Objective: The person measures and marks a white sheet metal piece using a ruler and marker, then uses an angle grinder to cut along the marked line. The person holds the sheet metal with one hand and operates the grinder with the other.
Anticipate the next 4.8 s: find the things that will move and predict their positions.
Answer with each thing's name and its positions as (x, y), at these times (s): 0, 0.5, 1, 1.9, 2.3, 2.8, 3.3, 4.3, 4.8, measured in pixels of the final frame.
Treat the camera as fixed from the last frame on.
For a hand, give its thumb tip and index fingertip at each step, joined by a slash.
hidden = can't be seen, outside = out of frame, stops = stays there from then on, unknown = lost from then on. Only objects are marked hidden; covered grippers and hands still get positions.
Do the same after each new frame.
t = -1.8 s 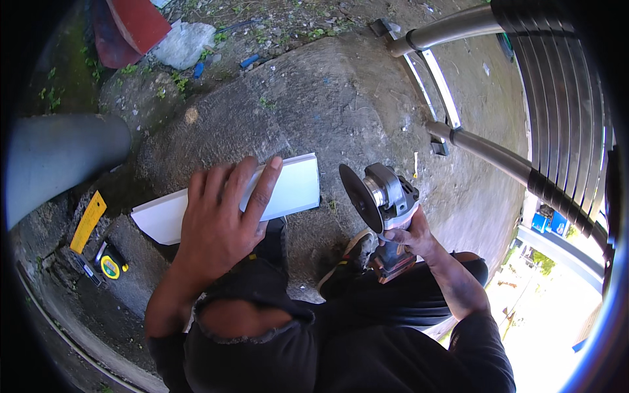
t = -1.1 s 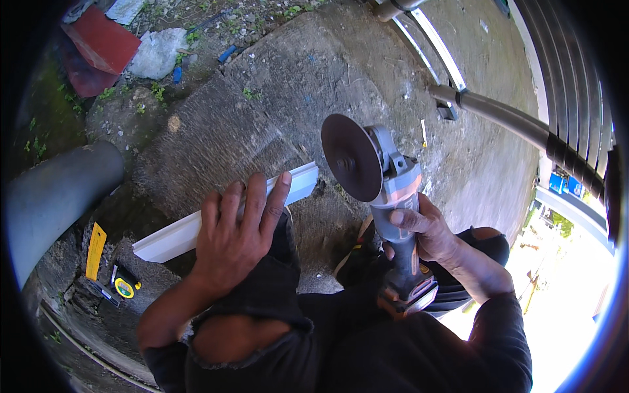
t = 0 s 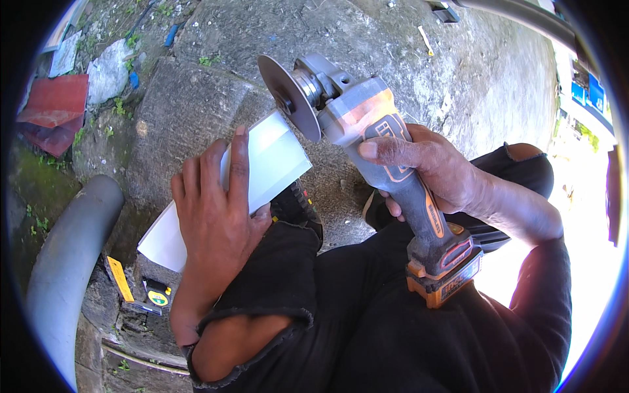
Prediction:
white sheet metal piece: (226, 191) (226, 192) (230, 193) (221, 191) (208, 188) (207, 184) (208, 183) (216, 183) (221, 183)
cordless angle grinder: (381, 157) (378, 159) (375, 152) (375, 141) (372, 155) (372, 160) (369, 160) (367, 153) (367, 149)
left hand: (246, 204)/(244, 125) (251, 204)/(246, 127) (259, 205)/(258, 128) (250, 204)/(222, 128) (235, 195)/(202, 122) (236, 192)/(205, 118) (241, 189)/(206, 118) (245, 192)/(217, 115) (252, 191)/(225, 116)
right hand: (363, 146)/(361, 161) (360, 154)/(357, 161) (354, 141)/(358, 162) (355, 131)/(357, 146) (355, 156)/(357, 161) (355, 162)/(358, 165) (351, 161)/(353, 164) (346, 146)/(352, 160) (347, 140)/(353, 156)

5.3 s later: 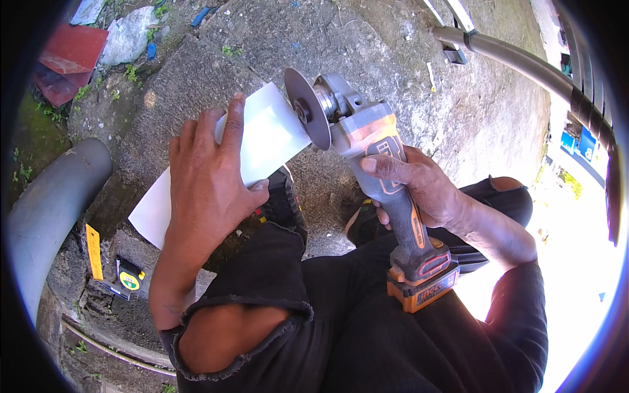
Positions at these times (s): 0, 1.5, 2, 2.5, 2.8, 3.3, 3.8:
white sheet metal piece: (221, 165) (224, 128) (225, 134) (225, 135) (226, 132) (222, 133) (146, 166)
cordless angle grinder: (377, 167) (402, 136) (408, 131) (408, 133) (405, 133) (402, 128) (423, 122)
left hand: (246, 179)/(238, 97) (248, 135)/(220, 87) (273, 122)/(274, 95) (276, 119)/(277, 92) (276, 116)/(252, 73) (261, 123)/(222, 85) (137, 141)/(104, 144)
right hand: (364, 161)/(359, 170) (396, 136)/(384, 133) (404, 123)/(395, 127) (403, 126)/(393, 130) (399, 129)/(392, 133) (395, 132)/(391, 124) (409, 144)/(409, 112)

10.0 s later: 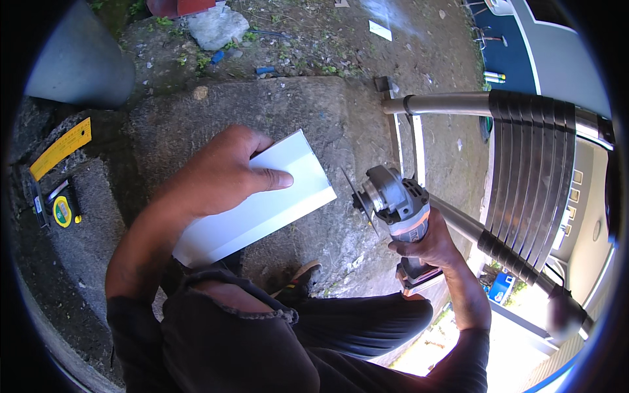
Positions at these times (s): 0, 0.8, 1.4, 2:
right hand: (388, 248)/(394, 205) (379, 247)/(386, 205) (384, 256)/(389, 220) (380, 254)/(390, 211)

